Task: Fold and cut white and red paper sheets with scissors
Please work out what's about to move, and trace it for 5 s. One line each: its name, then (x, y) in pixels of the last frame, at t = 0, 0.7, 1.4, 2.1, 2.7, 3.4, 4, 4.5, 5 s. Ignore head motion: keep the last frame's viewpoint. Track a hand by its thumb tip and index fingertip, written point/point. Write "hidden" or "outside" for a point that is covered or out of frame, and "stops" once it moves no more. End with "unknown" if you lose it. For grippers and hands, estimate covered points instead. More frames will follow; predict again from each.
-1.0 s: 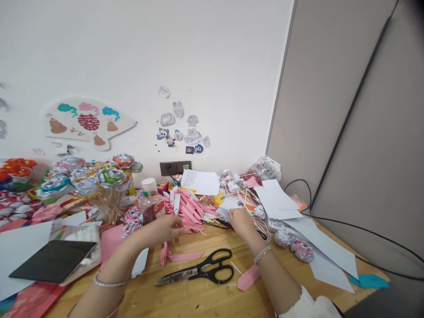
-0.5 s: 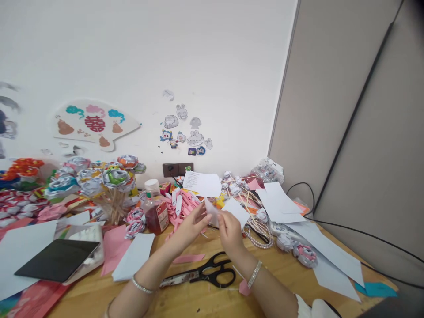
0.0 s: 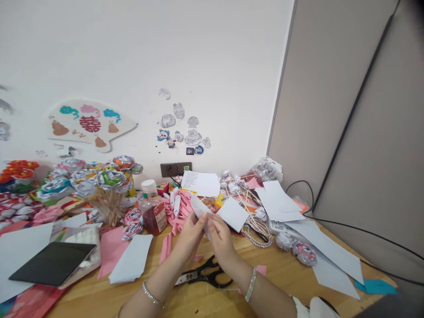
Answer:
left hand: (206, 211)/(207, 208) (207, 210)/(211, 212) (202, 209)/(203, 208) (194, 207)/(195, 207) (196, 208)/(198, 213) (187, 206)/(197, 207) (199, 207)/(205, 208) stops
right hand: (208, 220)/(197, 221) (210, 218)/(211, 214) (208, 218)/(210, 213) (197, 229)/(201, 215) (197, 228)/(203, 217) (197, 228)/(203, 221) (199, 226)/(203, 214) (209, 217)/(211, 214) (208, 218)/(212, 224)

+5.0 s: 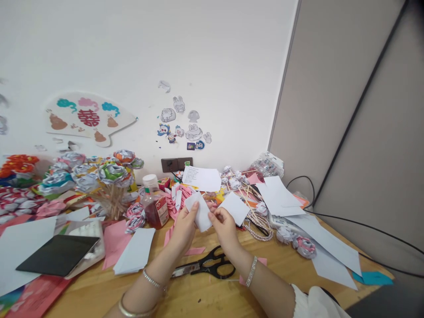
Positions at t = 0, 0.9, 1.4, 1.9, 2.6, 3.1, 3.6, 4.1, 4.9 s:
white paper sheet: (199, 212) (203, 228) (206, 230) (209, 230) (213, 227) (211, 229) (205, 229) (203, 231) (203, 223)
left hand: (201, 202)/(205, 201) (215, 214)/(216, 220) (209, 208)/(204, 219) (211, 211)/(206, 219) (216, 226)/(207, 231) (206, 227)/(211, 232) (208, 228)/(213, 232) (208, 229)/(207, 238) (207, 233)/(204, 246)
right hand: (209, 213)/(213, 219) (215, 208)/(212, 213) (215, 210)/(212, 217) (218, 207)/(216, 215) (222, 206)/(223, 215) (216, 207)/(218, 217) (214, 209)/(214, 219) (213, 209)/(212, 219) (205, 220)/(210, 226)

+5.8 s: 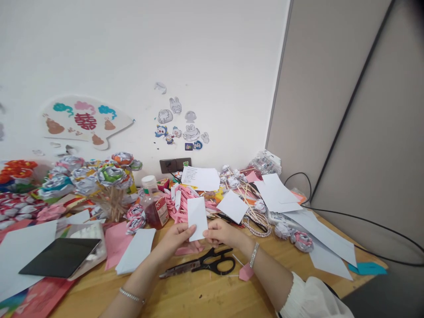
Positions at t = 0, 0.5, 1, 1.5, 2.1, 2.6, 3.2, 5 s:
white paper sheet: (197, 218) (193, 230) (191, 232) (192, 225) (191, 216) (189, 218) (182, 214) (193, 196)
black-handled scissors: (200, 264) (200, 264) (200, 264) (200, 264) (200, 264) (200, 264) (200, 265) (201, 221)
left hand: (199, 226)/(200, 236) (192, 219)/(191, 229) (188, 216)/(189, 220) (192, 220)/(190, 225) (199, 223)/(196, 220) (180, 218)/(186, 216) (177, 206)/(178, 213) (183, 188)/(181, 204)
right hand: (203, 235)/(211, 243) (198, 247)/(208, 252) (196, 249)/(207, 253) (200, 238)/(208, 246) (197, 239)/(202, 247) (201, 224)/(208, 236) (214, 266)/(214, 255) (205, 255)/(198, 230)

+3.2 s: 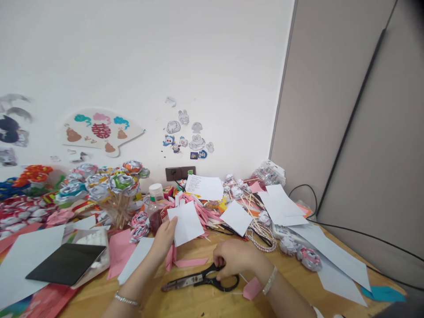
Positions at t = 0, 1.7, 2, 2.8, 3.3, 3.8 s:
white paper sheet: (186, 223) (199, 205) (200, 206) (200, 205) stops
black-handled scissors: (203, 277) (207, 231) (208, 230) (207, 226) stops
left hand: (182, 214)/(183, 221) (190, 197)/(188, 212) (191, 199)/(187, 214) (191, 198)/(187, 215) (190, 198)/(187, 214) (187, 198)/(184, 213)
right hand: (217, 280)/(217, 268) (209, 267)/(202, 240) (210, 262)/(202, 240) (213, 256)/(202, 241) (210, 255)/(206, 246) (207, 254)/(207, 247)

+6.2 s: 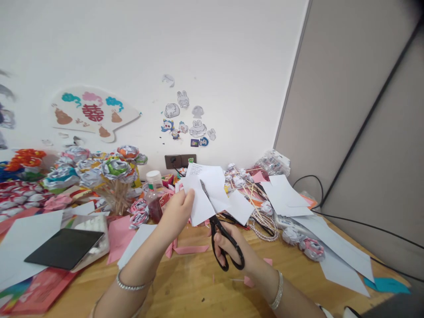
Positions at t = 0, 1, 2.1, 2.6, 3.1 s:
white paper sheet: (206, 196) (206, 202) (209, 210) (210, 212) (210, 213)
black-handled scissors: (214, 216) (215, 219) (217, 223) stops
left hand: (194, 190)/(193, 202) (199, 195)/(200, 207) (204, 205)/(207, 212) (206, 207)/(209, 216) (206, 208)/(210, 217)
right hand: (213, 234)/(212, 238) (212, 231)/(212, 236) (214, 226)/(211, 235) stops

